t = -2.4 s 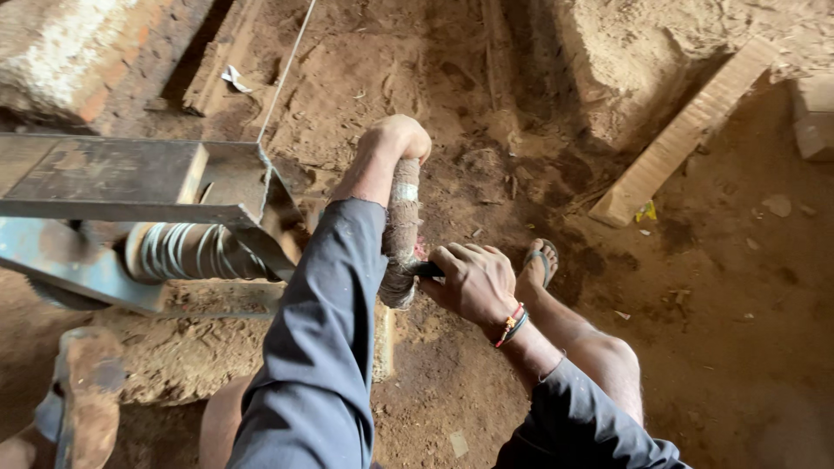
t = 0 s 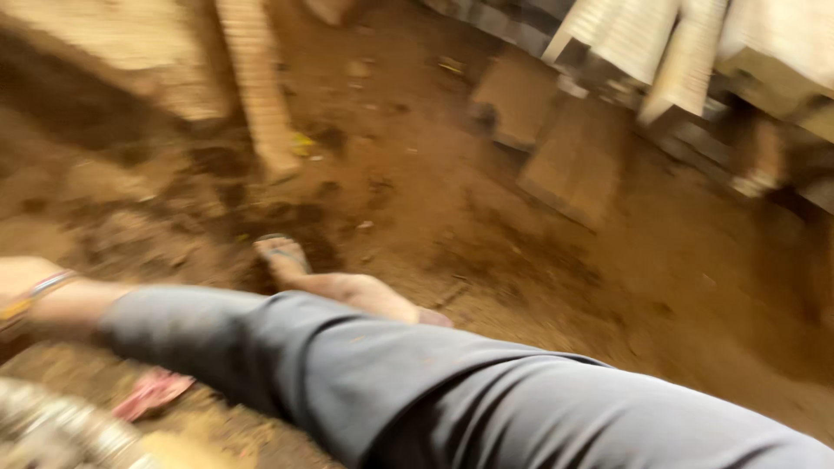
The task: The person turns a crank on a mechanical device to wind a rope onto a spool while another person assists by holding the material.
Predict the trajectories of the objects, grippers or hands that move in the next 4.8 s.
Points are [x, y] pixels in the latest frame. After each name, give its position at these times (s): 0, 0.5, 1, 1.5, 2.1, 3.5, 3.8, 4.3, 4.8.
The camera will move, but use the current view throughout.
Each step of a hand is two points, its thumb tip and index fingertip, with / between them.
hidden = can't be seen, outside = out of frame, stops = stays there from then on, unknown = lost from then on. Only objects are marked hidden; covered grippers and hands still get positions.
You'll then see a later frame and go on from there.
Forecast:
cloth-wrapped crank wheel with handle: [59, 427] [31, 417] [90, 419] [78, 421] [74, 427] [62, 458] [64, 455] [58, 442] [58, 425]
left hand: [175, 378]/[26, 372] [118, 416]/outside [9, 376]/outside [23, 403]/outside [42, 424]/outside [18, 437]/outside outside outside outside
right hand: [18, 382]/[37, 353] [27, 342]/[46, 324] [87, 348]/[105, 335] [126, 380]/[158, 354] [154, 401]/[175, 374] [206, 443]/[216, 426] [199, 452]/[200, 434] outside/[147, 440] [75, 443]/[106, 421]

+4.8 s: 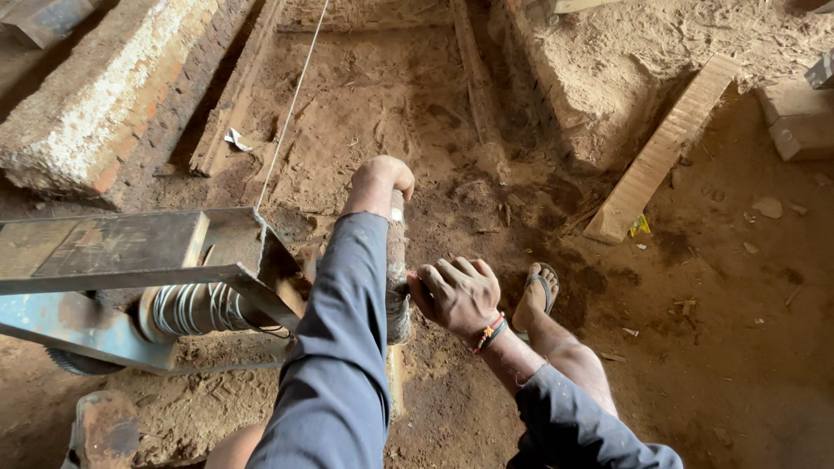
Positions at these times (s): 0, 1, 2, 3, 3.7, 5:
cloth-wrapped crank wheel with handle: [396, 254] [372, 265] [378, 258] [385, 261] [390, 266] [377, 267]
left hand: [403, 195]/[389, 193] [390, 297]/[362, 253] [393, 294]/[371, 255] [405, 282]/[379, 241] [400, 288]/[376, 247] [395, 269]/[366, 226]
right hand: [410, 274]/[425, 278] [396, 211]/[415, 218] [400, 174]/[419, 191] [408, 232]/[420, 243] [417, 263]/[428, 275] [405, 314]/[428, 331]

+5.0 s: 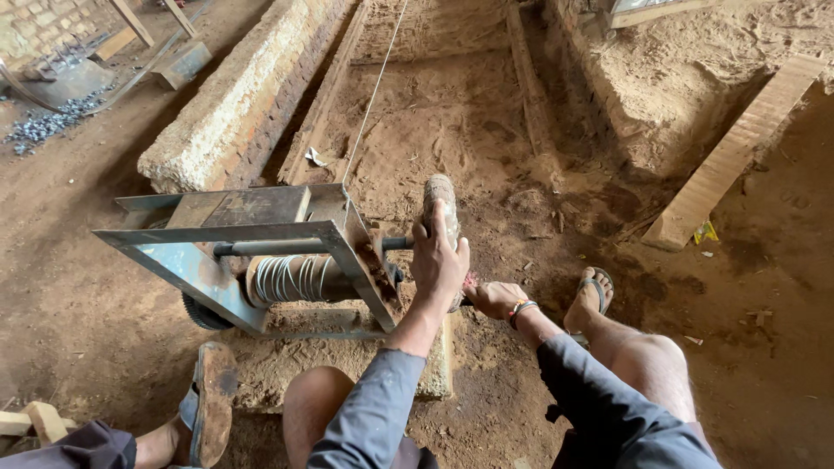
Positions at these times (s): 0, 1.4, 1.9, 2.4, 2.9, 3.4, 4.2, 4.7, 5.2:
left hand: [459, 239]/[436, 199] [451, 190]/[443, 191] [452, 186]/[443, 187] [443, 216]/[430, 193] [441, 282]/[411, 241] [441, 288]/[424, 269] [454, 303]/[435, 287] [456, 276]/[434, 255] [459, 242]/[430, 228]
right hand: [465, 288]/[486, 306] [459, 245]/[466, 245] [457, 228]/[468, 234] [453, 211]/[467, 218] [456, 186]/[472, 198] [457, 167]/[471, 176] [459, 163]/[471, 169] [472, 190]/[475, 197] [473, 226]/[489, 238]

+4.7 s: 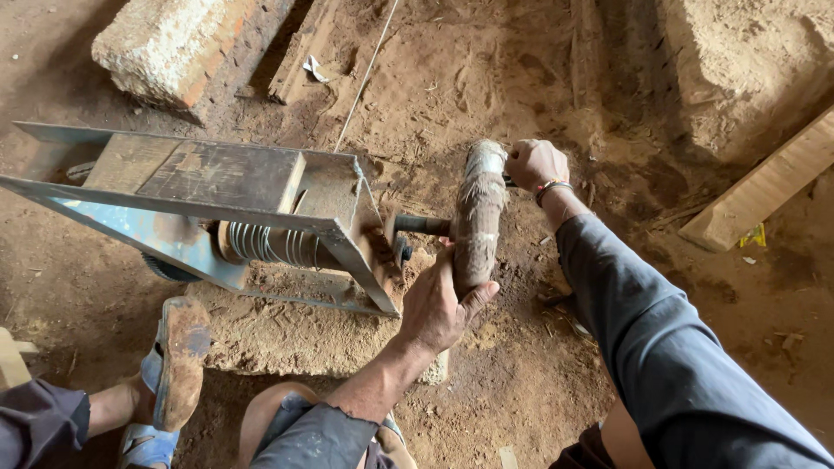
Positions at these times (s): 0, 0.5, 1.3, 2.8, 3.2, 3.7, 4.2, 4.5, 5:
cloth-wrapped crank wheel with handle: [480, 221] [481, 232] [466, 230] [467, 238] [463, 230] [460, 228] [463, 227] [465, 224] [482, 223]
left hand: [492, 286]/[464, 248] [500, 238]/[462, 210] [472, 244]/[445, 206] [474, 202]/[463, 141] [477, 161]/[462, 132] [483, 208]/[457, 166] [455, 302]/[443, 276] [457, 310]/[457, 289] [476, 314]/[450, 295]
right hand: [514, 156]/[514, 165] [505, 199]/[521, 216] [485, 258]/[494, 271] [485, 299]/[496, 299] [494, 246]/[505, 259] [495, 197]/[510, 208] [505, 140]/[523, 156] [497, 128]/[514, 132] [516, 148]/[518, 149]

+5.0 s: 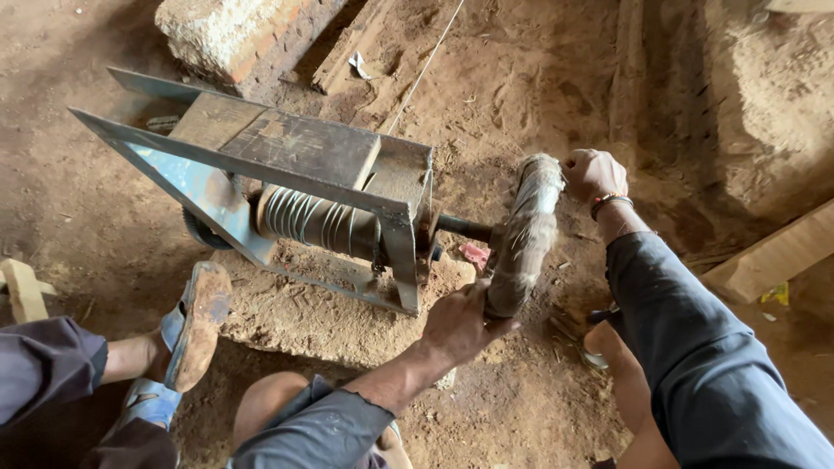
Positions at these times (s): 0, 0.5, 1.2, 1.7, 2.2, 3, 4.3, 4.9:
left hand: [515, 323]/[486, 300] [538, 275]/[513, 259] [535, 249]/[511, 223] [527, 262]/[501, 219] [526, 266]/[497, 219] [533, 262]/[526, 216] [536, 183]/[528, 155] [539, 155]/[527, 154]
right hand: [566, 168]/[566, 170] [555, 217]/[561, 221] [530, 252]/[538, 266] [523, 275]/[532, 283] [522, 294]/[530, 303] [510, 302]/[529, 331] [528, 299]/[552, 298] [543, 235]/[566, 246]

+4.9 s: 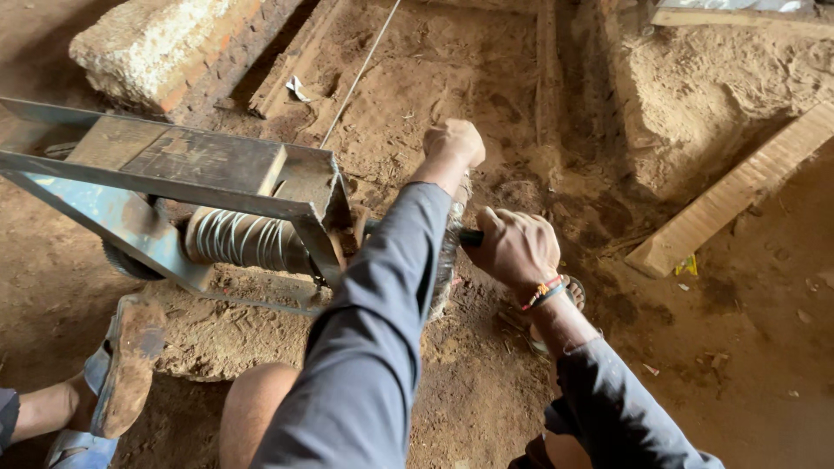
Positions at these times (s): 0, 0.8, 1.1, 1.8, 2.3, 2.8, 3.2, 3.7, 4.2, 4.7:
cloth-wrapped crank wheel with handle: [450, 234] [432, 232] [436, 232] [446, 235] [451, 236] [446, 233] [447, 237] [443, 238] [440, 239] [436, 243]
left hand: [466, 153]/[457, 153] [421, 301]/[401, 244] [429, 307]/[401, 255] [447, 313]/[429, 287] [448, 316]/[438, 288] [447, 289]/[432, 272] [448, 254]/[436, 243] [452, 232]/[436, 237] [454, 239]/[431, 214] [438, 241]/[413, 206]
right hand: [468, 227]/[490, 235] [455, 179]/[488, 184] [455, 173]/[488, 177] [478, 185]/[481, 181] [470, 201]/[483, 189] [484, 188]/[493, 206] [463, 217]/[475, 228] [458, 236]/[472, 237] [453, 266]/[469, 270] [445, 304]/[461, 303]

